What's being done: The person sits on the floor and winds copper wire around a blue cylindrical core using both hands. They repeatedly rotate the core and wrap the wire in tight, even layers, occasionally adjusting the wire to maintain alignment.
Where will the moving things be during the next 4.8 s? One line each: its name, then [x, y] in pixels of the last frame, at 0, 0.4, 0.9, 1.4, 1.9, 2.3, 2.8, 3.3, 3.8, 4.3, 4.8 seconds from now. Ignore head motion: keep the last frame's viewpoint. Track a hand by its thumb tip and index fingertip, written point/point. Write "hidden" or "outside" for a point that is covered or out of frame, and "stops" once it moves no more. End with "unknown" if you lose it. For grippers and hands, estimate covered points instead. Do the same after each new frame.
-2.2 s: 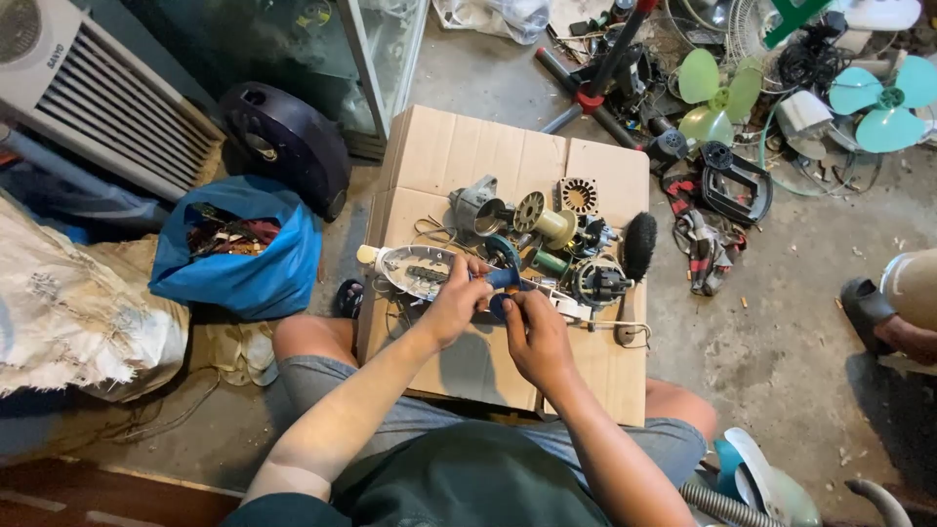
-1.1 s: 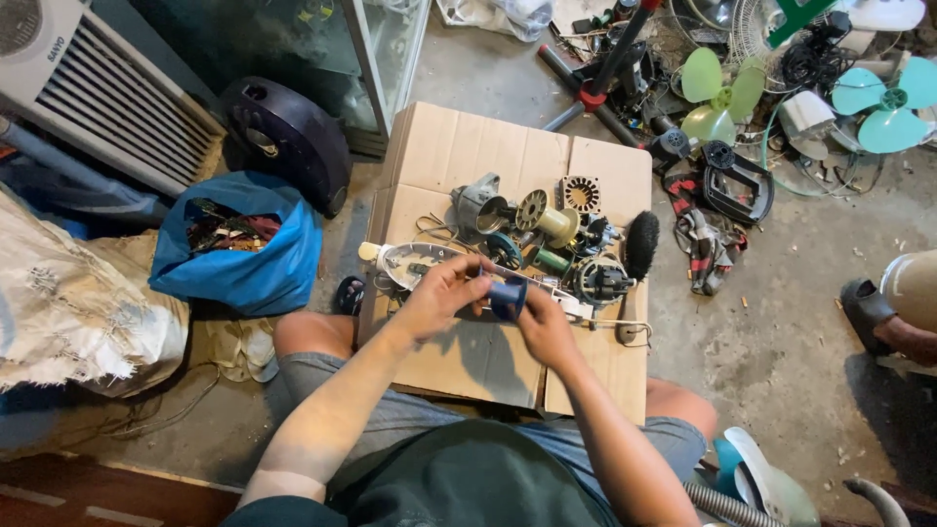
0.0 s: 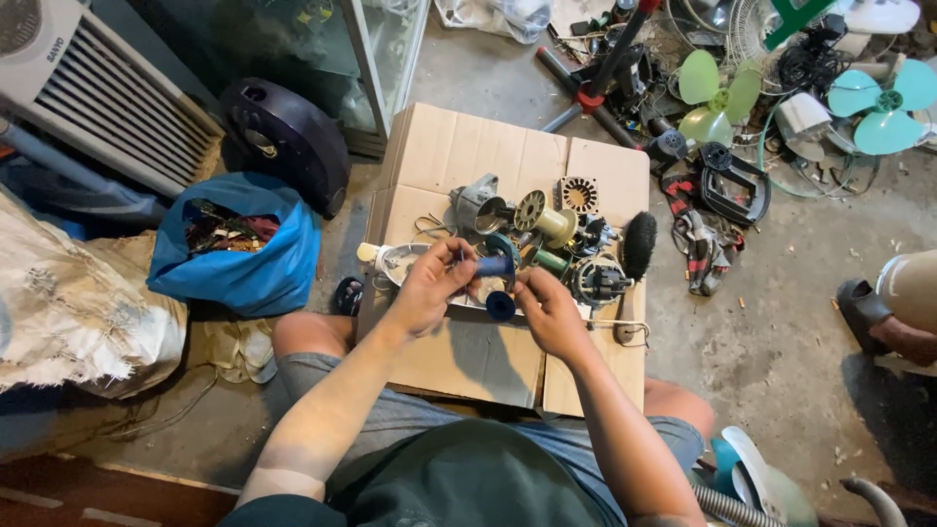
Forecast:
large blue spool core: [490, 266] [487, 265] [486, 267] [485, 268] [481, 267] [496, 288] [496, 285] [491, 281] [488, 275] [494, 285] [488, 274]
left hand: [474, 263]/[472, 250] [486, 283]/[478, 256] [488, 285]/[479, 257] [486, 287]/[478, 259] [481, 283]/[474, 255] [492, 301]/[487, 274] [486, 290]/[484, 265] [485, 288]/[482, 264] [483, 287]/[478, 260] [489, 297]/[485, 272] [486, 280]/[481, 262]
right hand: [515, 285]/[513, 294] [518, 289]/[519, 294] [521, 281]/[520, 291] [520, 285]/[520, 293] [520, 287]/[518, 294] [532, 271]/[527, 278] [530, 274]/[532, 283] [524, 284]/[526, 291] [526, 280]/[529, 286] [528, 284]/[527, 292] [521, 286]/[524, 294]

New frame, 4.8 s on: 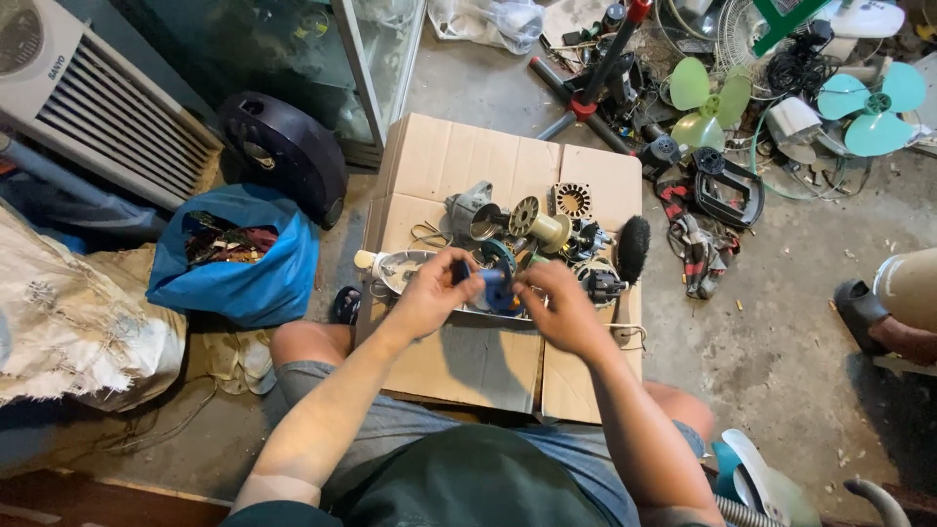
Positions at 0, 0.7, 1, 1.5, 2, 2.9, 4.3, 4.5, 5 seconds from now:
large blue spool core: [483, 277] [501, 300] [494, 275] [495, 293] [498, 301] [501, 310] [500, 298] [489, 289] [486, 288]
small blue spool of copper wire: [505, 297] [508, 315] [510, 294] [516, 286] stops
left hand: [481, 283]/[476, 265] [479, 283]/[484, 274] [486, 288]/[481, 262] [479, 297]/[481, 265] [483, 309]/[484, 273] [490, 309]/[498, 279] [479, 288]/[487, 273] [478, 291]/[480, 268] [473, 296]/[473, 270]
right hand: [516, 288]/[519, 296] [516, 313]/[507, 316] [527, 292]/[525, 294] [527, 290]/[526, 295] [523, 292]/[524, 292] [521, 283]/[516, 286] [524, 301]/[514, 301] [517, 289]/[521, 296] [516, 304]/[521, 310]

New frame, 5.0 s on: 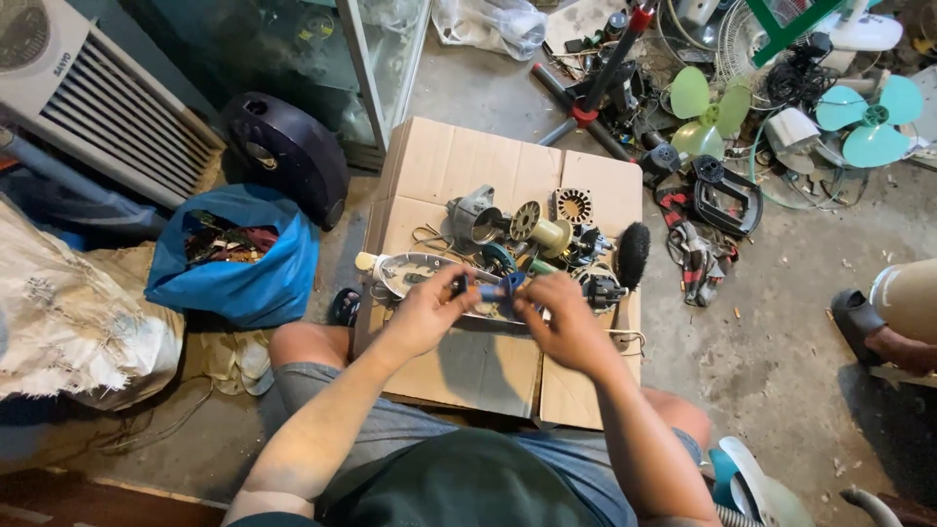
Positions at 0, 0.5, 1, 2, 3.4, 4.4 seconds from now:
large blue spool core: [488, 291] [487, 288] [487, 283] [487, 284] [497, 314] [501, 310]
left hand: [474, 299]/[474, 273] [476, 294]/[472, 268] [478, 295]/[472, 266] [476, 289]/[474, 264] [483, 310]/[491, 288] [489, 300]/[497, 280]
right hand: [517, 307]/[521, 313] [509, 320]/[512, 323] [508, 311]/[509, 307] [512, 314]/[509, 312] [514, 284]/[515, 283] [522, 285]/[520, 286]

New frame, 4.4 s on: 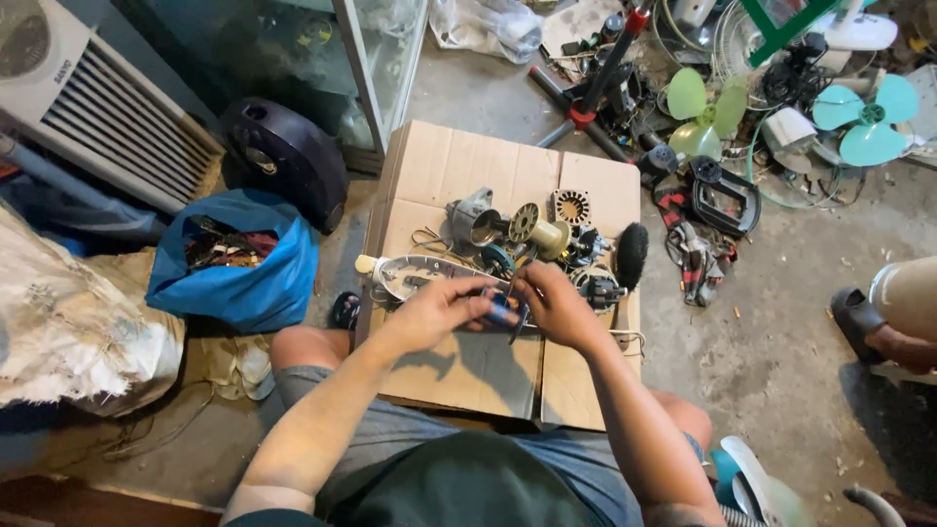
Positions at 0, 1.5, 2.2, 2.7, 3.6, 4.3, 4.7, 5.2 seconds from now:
large blue spool core: [501, 312] [501, 309] [495, 301] [489, 293] [506, 319] [486, 278] [496, 300] [503, 313]
small blue spool of copper wire: [511, 300] hidden [512, 310] [513, 304] [517, 302] [514, 326] [516, 307] [514, 306]
left hand: [488, 301]/[496, 282] [488, 297]/[492, 275] [488, 310]/[484, 282] [489, 301]/[482, 273] [494, 315]/[498, 289] [477, 285]/[468, 264] [489, 300]/[486, 276] [494, 309]/[494, 286]
right hand: [521, 286]/[519, 288] [521, 304]/[514, 299] [517, 291]/[524, 299] [517, 294]/[520, 297] [520, 288]/[516, 286] [509, 312]/[504, 313] [517, 278]/[521, 281] [524, 274]/[525, 277]

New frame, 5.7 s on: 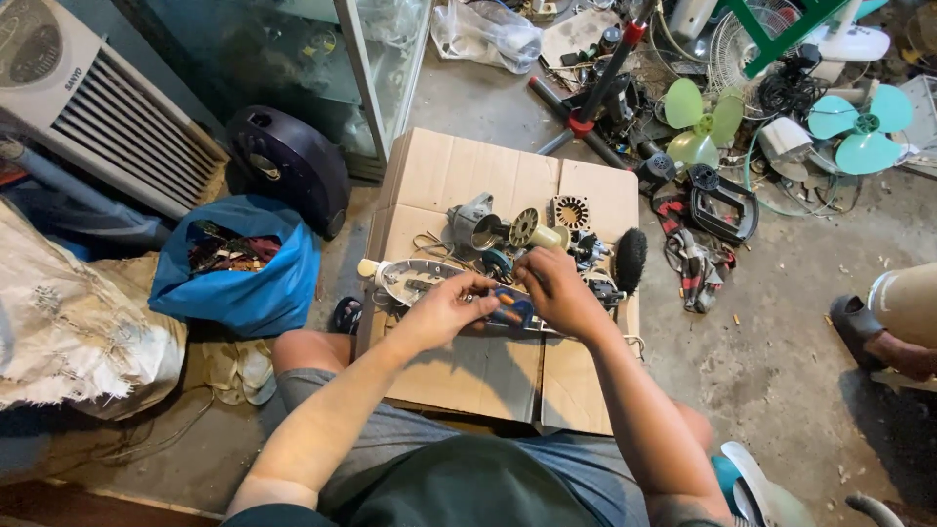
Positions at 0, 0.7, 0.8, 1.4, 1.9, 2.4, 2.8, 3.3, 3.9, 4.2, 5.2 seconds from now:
large blue spool core: [505, 313] [474, 274] [477, 271] [497, 316] [495, 314] [497, 319] [487, 285] [492, 305] [497, 328] [483, 287] [503, 365]
left hand: [494, 306]/[493, 287] [470, 274]/[456, 259] [459, 264]/[457, 255] [480, 299]/[487, 287] [477, 291]/[483, 290] [484, 299]/[489, 290] [466, 269]/[469, 264] [472, 279]/[479, 278] [486, 309]/[485, 304] [466, 278]/[466, 273] [507, 355]/[505, 353]
right hand: [518, 273]/[518, 277] [497, 312]/[498, 310] [493, 319]/[498, 319] [498, 311]/[506, 299] [509, 303]/[508, 300] [510, 303]/[508, 301] [497, 325]/[504, 319] [511, 334]/[509, 326] [515, 291]/[518, 291] [496, 338]/[497, 337] [514, 316]/[511, 318]

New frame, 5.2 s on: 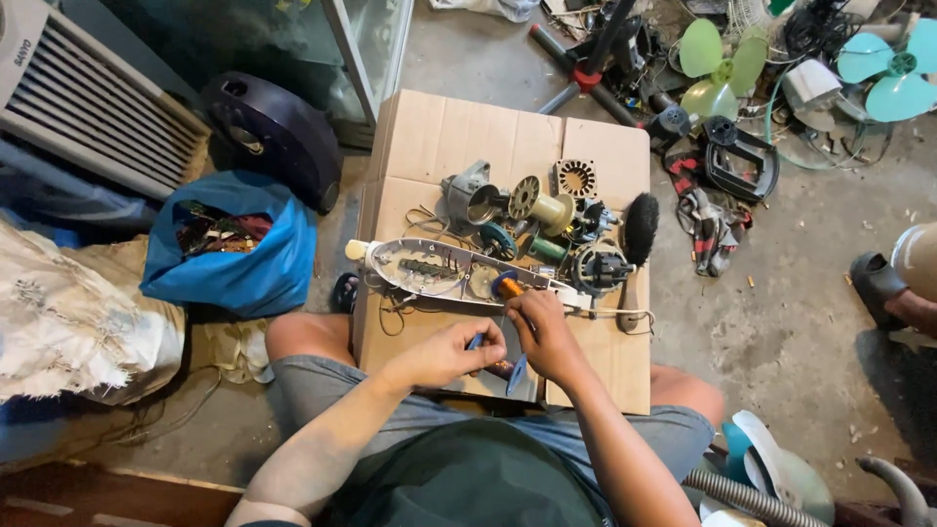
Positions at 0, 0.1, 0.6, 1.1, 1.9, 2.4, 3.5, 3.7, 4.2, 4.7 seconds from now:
large blue spool core: [498, 363] [497, 359] [491, 350] [483, 339] [493, 313] [493, 308] [482, 340] [481, 338] [492, 344] [500, 341]
left hand: [502, 352]/[500, 350] [499, 346]/[501, 347] [496, 339]/[498, 332] [490, 329]/[491, 324] [499, 305]/[499, 299] [496, 300]/[495, 292] [485, 332]/[486, 324] [487, 331]/[488, 322] [497, 338]/[498, 329] [502, 335]/[502, 327]
right hand: [509, 312]/[506, 313] [514, 309]/[511, 313] [512, 308]/[510, 304] [505, 324]/[511, 307] [507, 307]/[512, 294] [513, 314]/[510, 287] [493, 312]/[503, 278] [491, 309]/[504, 274] [492, 309]/[505, 273] [509, 297]/[504, 288]

